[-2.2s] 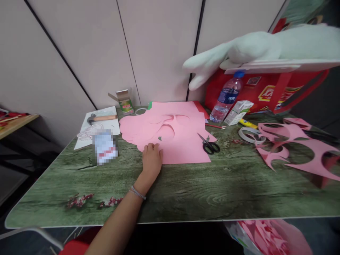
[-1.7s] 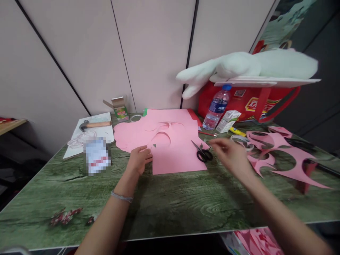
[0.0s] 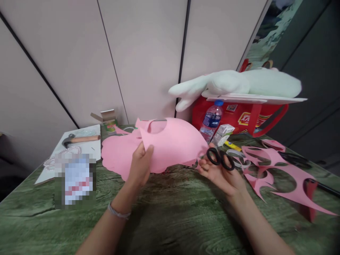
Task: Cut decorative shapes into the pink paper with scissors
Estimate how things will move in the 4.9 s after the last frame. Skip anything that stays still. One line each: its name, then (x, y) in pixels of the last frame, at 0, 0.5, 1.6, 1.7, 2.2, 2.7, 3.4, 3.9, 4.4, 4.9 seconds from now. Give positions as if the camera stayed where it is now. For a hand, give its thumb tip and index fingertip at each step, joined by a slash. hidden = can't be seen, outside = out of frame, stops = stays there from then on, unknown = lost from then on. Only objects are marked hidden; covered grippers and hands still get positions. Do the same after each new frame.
pink paper sheet with curved cutouts: (171, 143) (166, 154) (162, 150) (162, 148) (164, 153) (161, 158) (161, 161) stops
black-handled scissors: (219, 154) (186, 168) (171, 195) (171, 195) (176, 188) (178, 186) stops
left hand: (156, 144)/(156, 139) (157, 165)/(156, 161) (154, 162)/(155, 158) (154, 161)/(153, 156) (167, 168)/(162, 165) (170, 169)/(164, 169) (167, 171)/(164, 170) (169, 172)/(164, 169) stops
right hand: (224, 155)/(209, 146) (185, 173)/(176, 166) (162, 201)/(161, 195) (161, 203)/(161, 197) (167, 187)/(166, 185) (168, 184)/(167, 187) (167, 184)/(169, 190) (168, 183)/(168, 187) stops

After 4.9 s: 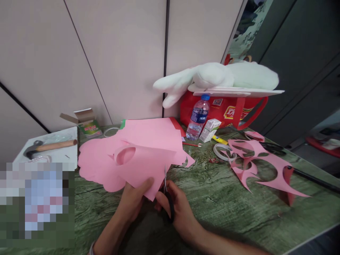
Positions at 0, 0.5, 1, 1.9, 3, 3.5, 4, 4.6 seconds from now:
left hand: (155, 177)/(150, 173) (155, 178)/(150, 165) (156, 180)/(151, 174) (156, 179)/(155, 179) (154, 178)/(148, 171) (149, 181)/(147, 177) (155, 183)/(153, 179) (154, 184)/(154, 181)

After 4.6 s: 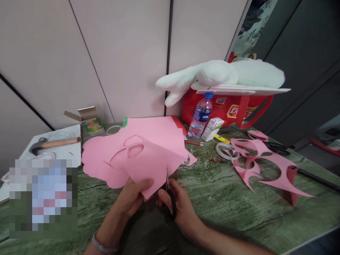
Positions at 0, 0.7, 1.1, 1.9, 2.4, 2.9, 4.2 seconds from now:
pink paper sheet with curved cutouts: (154, 162) (154, 162) (153, 162) (152, 162) (152, 161) (154, 162) (164, 154)
left hand: (157, 180)/(156, 178) (155, 181)/(153, 175) (153, 180)/(152, 175) (150, 180)/(148, 177) (148, 180)/(144, 180) (145, 175)/(141, 175) (162, 164)/(158, 173)

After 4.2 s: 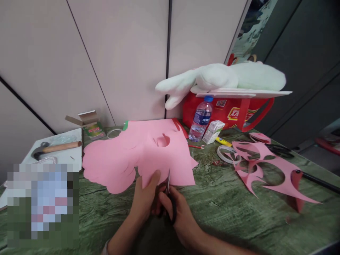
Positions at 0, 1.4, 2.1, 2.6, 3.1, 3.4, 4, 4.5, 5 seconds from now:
pink paper sheet with curved cutouts: (165, 159) hidden (158, 166) stops
right hand: (160, 191)/(160, 196) (157, 197)/(155, 190) (156, 196)/(159, 200) (157, 194)/(160, 200) (156, 195)/(159, 198) (156, 197)/(159, 198) (157, 195)/(159, 199) stops

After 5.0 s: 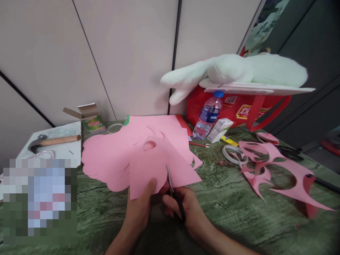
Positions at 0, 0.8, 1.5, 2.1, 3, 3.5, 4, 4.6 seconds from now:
left hand: (156, 178)/(152, 176) (153, 175)/(147, 165) unknown

